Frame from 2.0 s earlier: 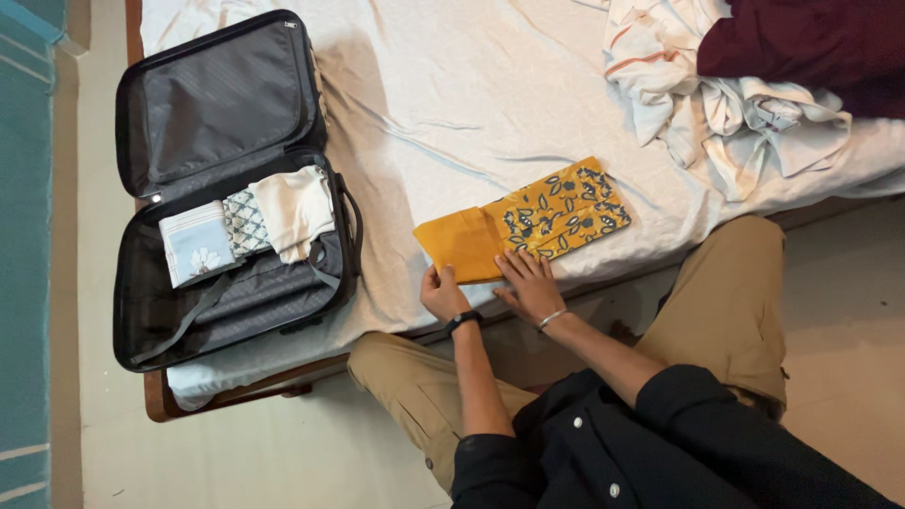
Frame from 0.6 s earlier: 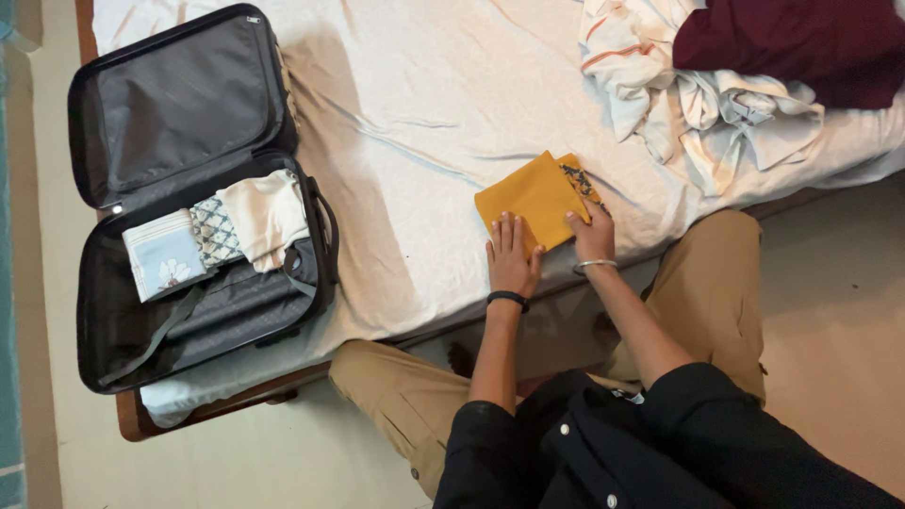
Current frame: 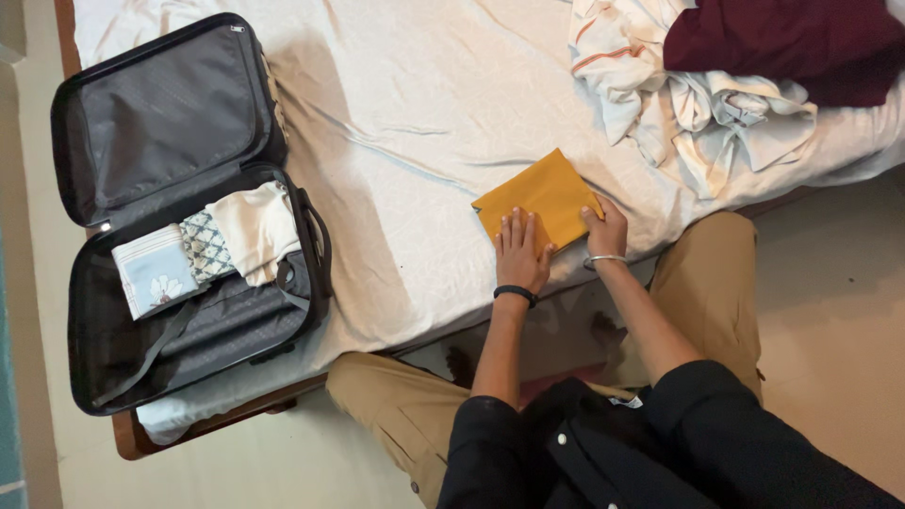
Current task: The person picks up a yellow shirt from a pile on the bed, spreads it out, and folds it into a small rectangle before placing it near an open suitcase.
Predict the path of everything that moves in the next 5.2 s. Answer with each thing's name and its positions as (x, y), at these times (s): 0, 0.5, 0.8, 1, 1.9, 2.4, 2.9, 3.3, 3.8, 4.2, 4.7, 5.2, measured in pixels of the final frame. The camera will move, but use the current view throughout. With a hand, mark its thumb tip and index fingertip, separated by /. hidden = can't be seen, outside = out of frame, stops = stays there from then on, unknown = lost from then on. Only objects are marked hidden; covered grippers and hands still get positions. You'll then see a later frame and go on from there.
yellow floral-print cloth: (539, 206) (539, 207) (542, 209) (544, 212) (500, 242) (495, 247) stops
left hand: (551, 244)/(529, 214) (549, 245)/(531, 213) (516, 250)/(491, 232) (513, 245)/(484, 230) (473, 276)/(451, 269) (499, 275)/(472, 252) (504, 268)/(488, 226) (513, 273)/(492, 228) (510, 272)/(487, 225) (512, 268)/(468, 232) (502, 272)/(467, 248) (500, 275)/(466, 251)
right hand: (584, 208)/(589, 193) (587, 214)/(600, 197) (586, 213)/(600, 199) (585, 215)/(596, 205) (542, 238)/(547, 224) (531, 251)/(520, 225) (500, 252)/(490, 213) (506, 258)/(490, 215) (505, 247)/(501, 201) (509, 247)/(519, 198) (517, 251)/(528, 212) (518, 258)/(529, 220)

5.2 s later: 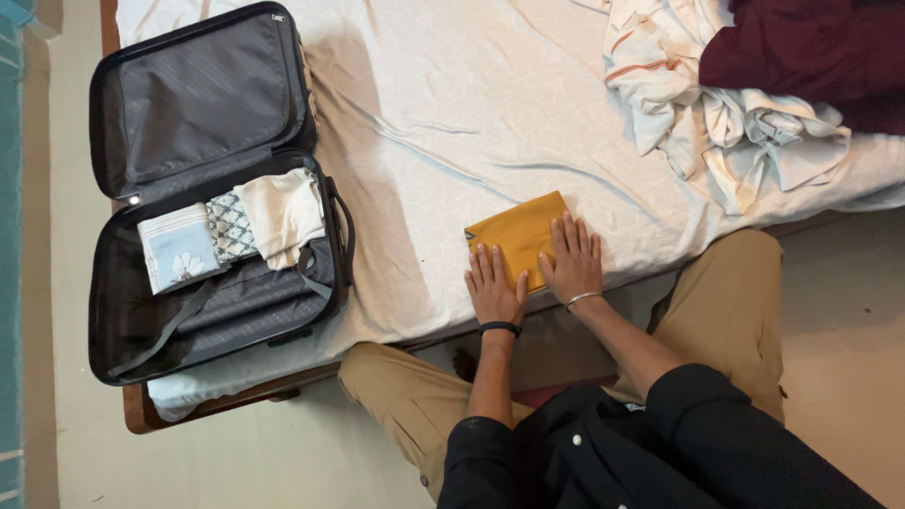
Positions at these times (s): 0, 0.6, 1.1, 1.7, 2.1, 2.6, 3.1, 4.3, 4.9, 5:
left hand: (524, 272)/(493, 246) (521, 269)/(493, 245) (521, 260)/(511, 234) (541, 303)/(542, 298) (558, 356)/(560, 346) (567, 394)/(569, 382) (573, 390)/(574, 377) (511, 253)/(491, 227) (504, 265)/(472, 246) (503, 269)/(473, 250)
right hand: (543, 257)/(557, 220) (543, 260)/(559, 224) (525, 257)/(530, 224) (518, 267)/(524, 233) (516, 257)/(521, 221) (512, 250)/(516, 214) (514, 250)/(518, 216) (514, 249)/(511, 217) (525, 247)/(540, 209) (528, 250)/(544, 213)

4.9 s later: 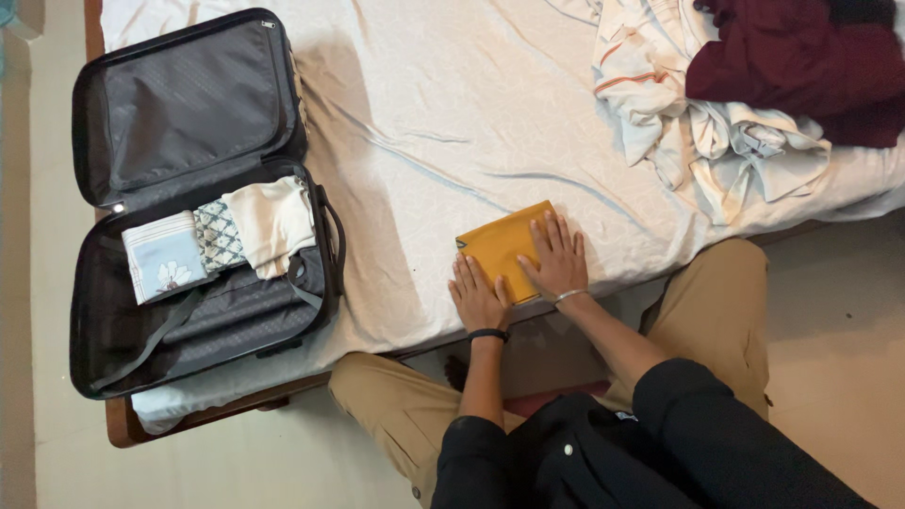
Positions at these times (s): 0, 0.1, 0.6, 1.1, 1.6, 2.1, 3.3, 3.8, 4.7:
left hand: (500, 277)/(467, 257) (498, 281)/(468, 261) (500, 287)/(469, 271) (507, 281)/(479, 265) (501, 246)/(508, 223) (475, 256)/(486, 254) (512, 268)/(502, 234) (502, 289)/(477, 256) (495, 294)/(458, 276)
right hand: (521, 258)/(536, 220) (524, 262)/(539, 224) (539, 267)/(554, 234) (551, 246)/(558, 246) (529, 248)/(532, 232) (499, 278)/(497, 258) (506, 264)/(510, 227) (504, 271)/(528, 225) (527, 273)/(535, 247)

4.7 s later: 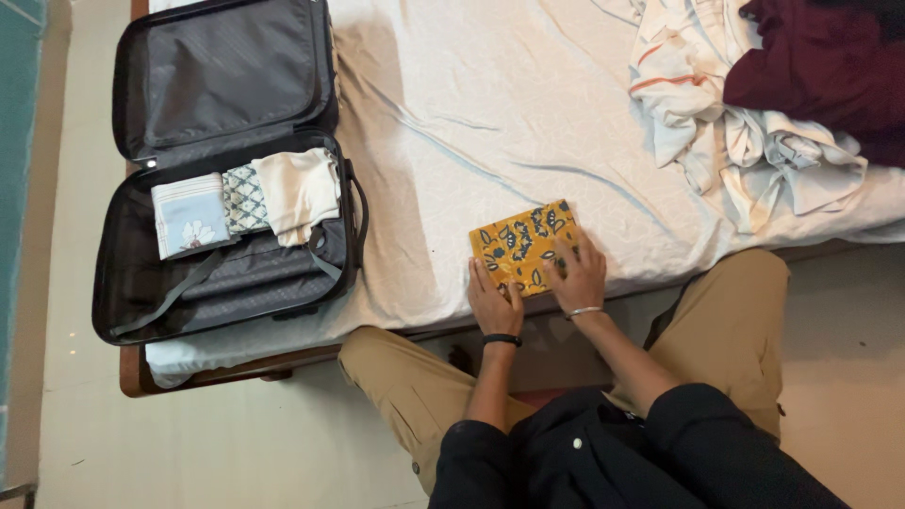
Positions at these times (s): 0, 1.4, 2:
yellow floral-print cloth: (529, 252) (458, 239) (312, 254)
left hand: (513, 281)/(479, 260) (419, 255)/(402, 247) (266, 275)/(246, 267)
right hand: (547, 264)/(558, 238) (493, 225)/(494, 202) (351, 237)/(349, 220)

